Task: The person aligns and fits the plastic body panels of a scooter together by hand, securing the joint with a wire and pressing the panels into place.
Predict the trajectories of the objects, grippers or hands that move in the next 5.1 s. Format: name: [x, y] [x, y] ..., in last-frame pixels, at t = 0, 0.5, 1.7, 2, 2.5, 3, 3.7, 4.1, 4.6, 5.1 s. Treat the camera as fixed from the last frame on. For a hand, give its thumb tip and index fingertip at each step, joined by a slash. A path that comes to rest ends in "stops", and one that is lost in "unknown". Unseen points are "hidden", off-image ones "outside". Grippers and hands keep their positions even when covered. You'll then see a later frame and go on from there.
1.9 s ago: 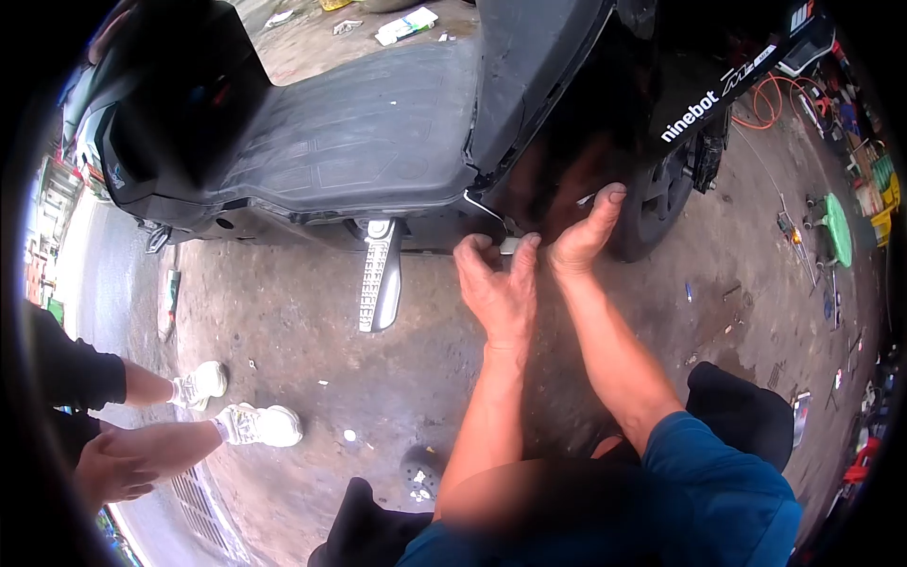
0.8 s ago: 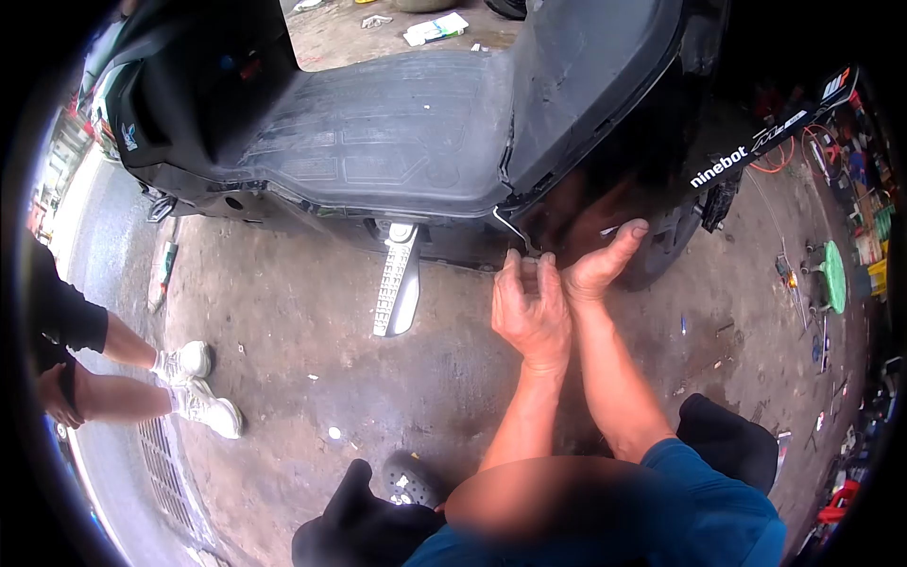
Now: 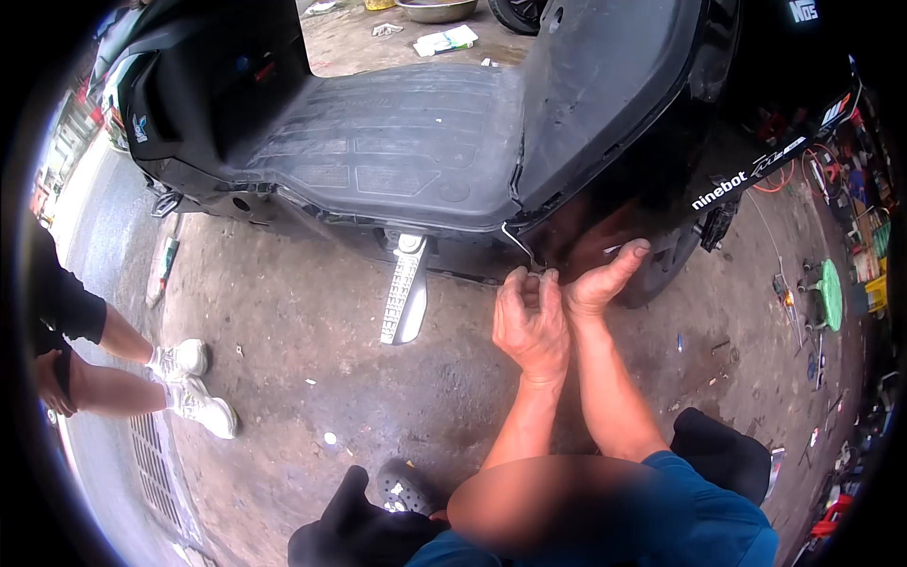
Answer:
left hand: [550, 273]/[523, 268] [551, 273]/[521, 267] [550, 274]/[521, 268] [560, 289]/[545, 293] [467, 426]/[468, 419] [505, 424]/[509, 410] [483, 401]/[487, 395] [478, 394]/[479, 390] stops
right hand: [648, 244]/[619, 205] [650, 242]/[621, 203] [657, 243]/[622, 193] [567, 275]/[564, 273] [561, 358]/[557, 348] [436, 374]/[447, 379] [428, 367]/[456, 375] [426, 363]/[453, 369] stops

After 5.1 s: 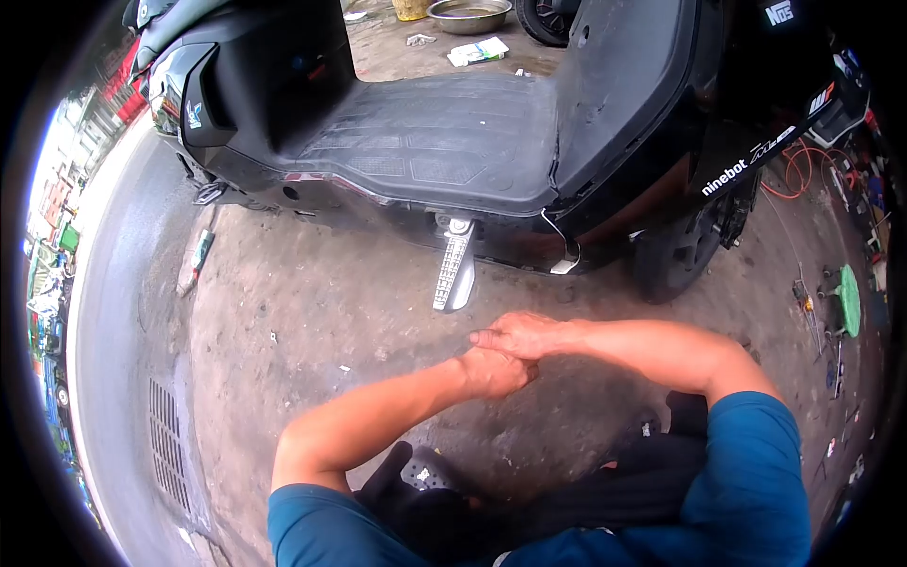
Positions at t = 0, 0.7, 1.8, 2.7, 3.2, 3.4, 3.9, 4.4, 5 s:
left hand: [513, 375]/[516, 372] [520, 381]/[520, 378] [522, 380]/[520, 379] [456, 356]/[458, 349] [461, 352]/[465, 344] [459, 350]/[463, 343] [452, 357]/[455, 347] [453, 350]/[457, 345] [455, 345]/[459, 341]
right hand: [471, 337]/[492, 349] [478, 341]/[489, 347] [481, 342]/[495, 349] [545, 325]/[538, 266] [641, 230]/[678, 136] unknown

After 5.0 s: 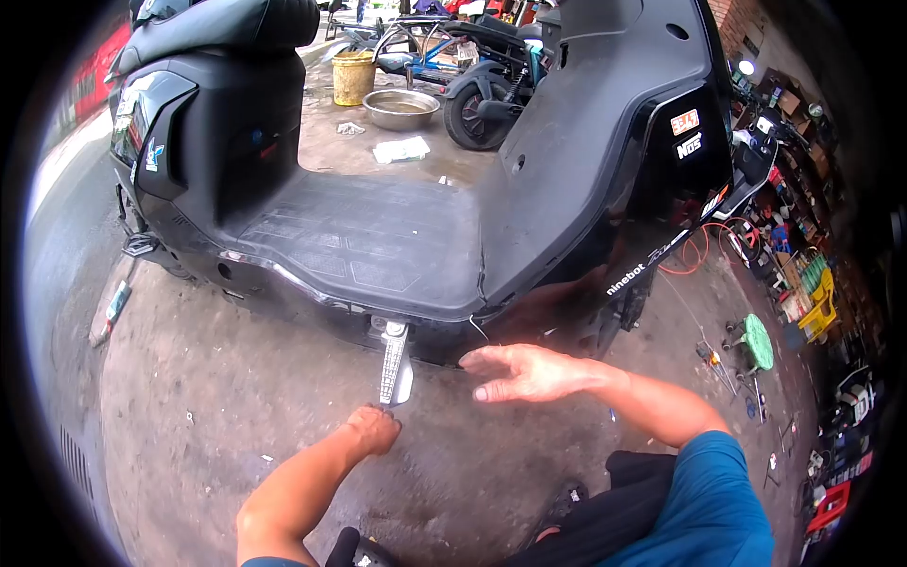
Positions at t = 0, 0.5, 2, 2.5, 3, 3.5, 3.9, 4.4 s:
right hand: [475, 392]/[468, 356] [464, 399]/[454, 369] [467, 399]/[458, 368] [494, 432]/[478, 404] [529, 313]/[522, 256] [520, 299]/[519, 241] [522, 318]/[513, 258] [514, 324]/[513, 262]

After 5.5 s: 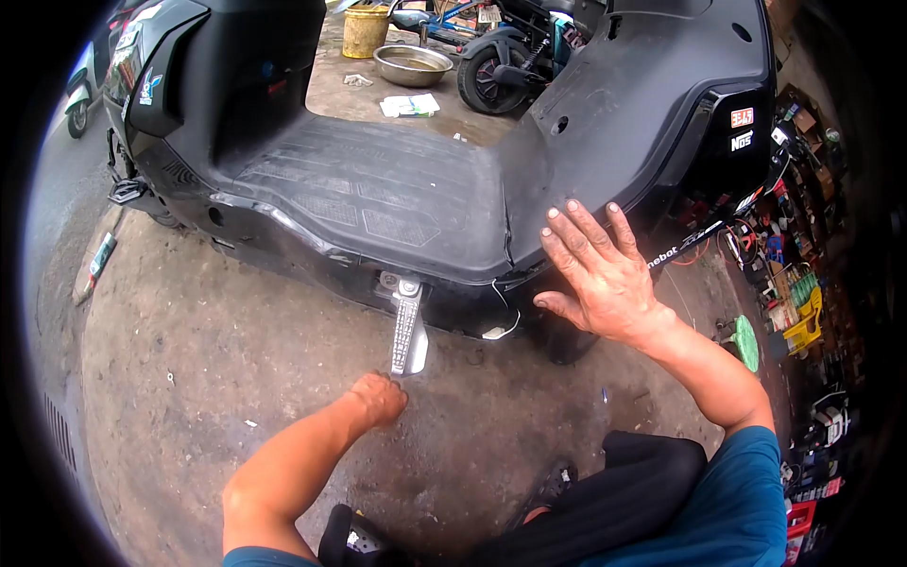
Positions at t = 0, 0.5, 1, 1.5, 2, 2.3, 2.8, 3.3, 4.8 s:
left hand: [392, 407]/[391, 404] [392, 407]/[392, 402] [383, 408]/[386, 404] [387, 409]/[389, 404] [382, 412]/[384, 407] [384, 412]/[385, 406] [382, 414]/[385, 408] [387, 409]/[388, 404] [408, 421]/[408, 420]
right hand: [545, 298]/[550, 236] [556, 209]/[586, 94] [545, 270]/[549, 197] [535, 301]/[537, 233] [505, 378]/[495, 357] [490, 414]/[479, 390] [497, 405]/[490, 380] [502, 388]/[495, 363] [526, 220]/[516, 221]

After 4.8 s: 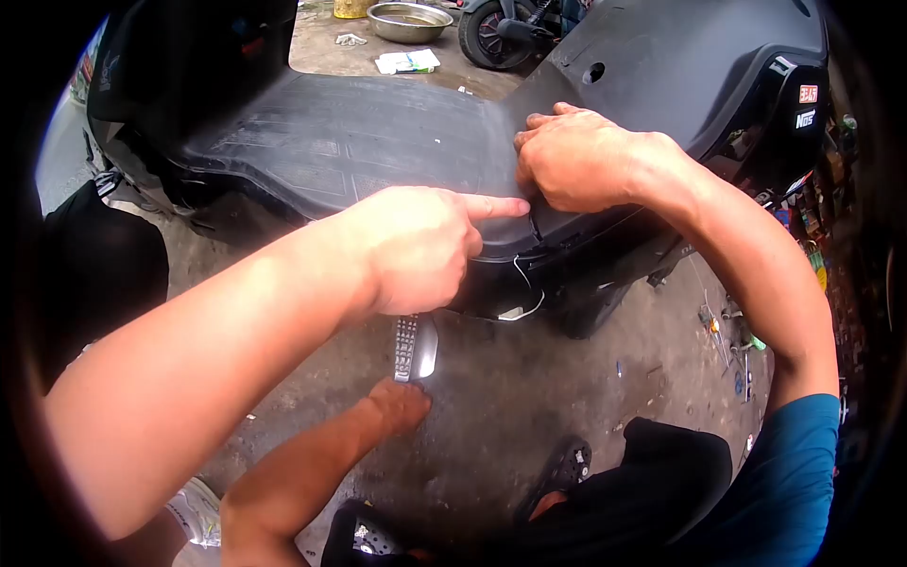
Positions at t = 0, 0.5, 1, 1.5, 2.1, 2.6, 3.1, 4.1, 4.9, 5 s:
left hand: [416, 410]/[415, 408] [530, 415]/[545, 386] [525, 255]/[528, 204] [514, 252]/[524, 210] [517, 252]/[522, 209] [515, 255]/[511, 224] stops
right hand: [556, 184]/[542, 186] [584, 233]/[566, 185] [586, 236]/[574, 188] [585, 220]/[580, 190] [594, 319]/[594, 292] [620, 250]/[615, 215] [580, 225]/[554, 172] [573, 235]/[563, 191] stops

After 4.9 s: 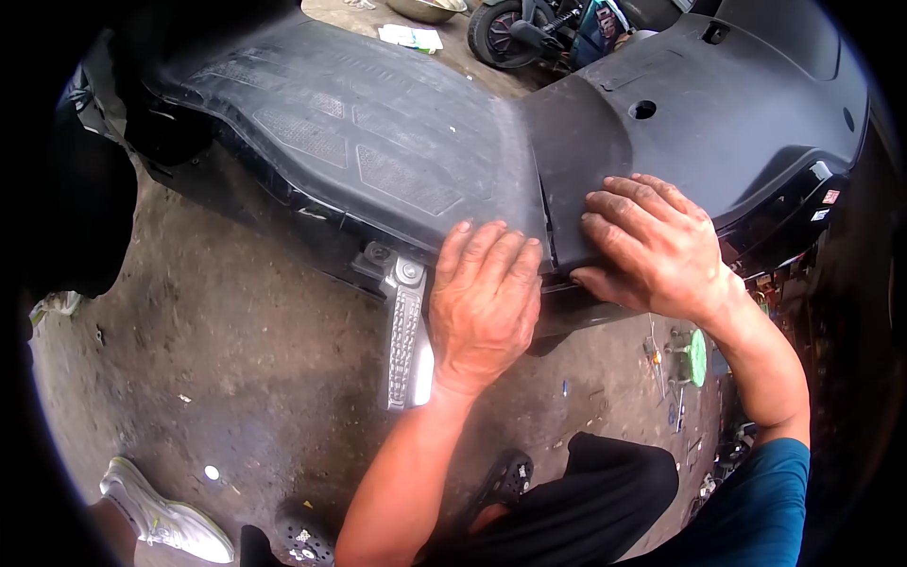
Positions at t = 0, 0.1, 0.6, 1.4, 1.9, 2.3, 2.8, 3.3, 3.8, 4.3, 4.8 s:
thin wire with white connector: hidden hidden hidden hidden [534, 293] [534, 293] [513, 334] [497, 330] [507, 332] stops
left hand: [528, 279]/[536, 242] [526, 280]/[536, 242] [528, 278]/[541, 244] [536, 282]/[551, 243] [544, 319]/[544, 296] [530, 344]/[499, 317] [529, 349]/[513, 328] [509, 350]/[476, 335] [522, 354]/[509, 331] [535, 357]/[509, 326] [536, 350]/[508, 324]
right hand: [593, 269]/[601, 222] [593, 267]/[602, 222] [633, 292]/[643, 274] [592, 344]/[612, 285] [600, 342]/[619, 281] [602, 330]/[620, 275] [600, 326]/[624, 280] [513, 369]/[511, 356] [489, 375]/[485, 365] [497, 399]/[490, 387] [494, 400]/[494, 387]

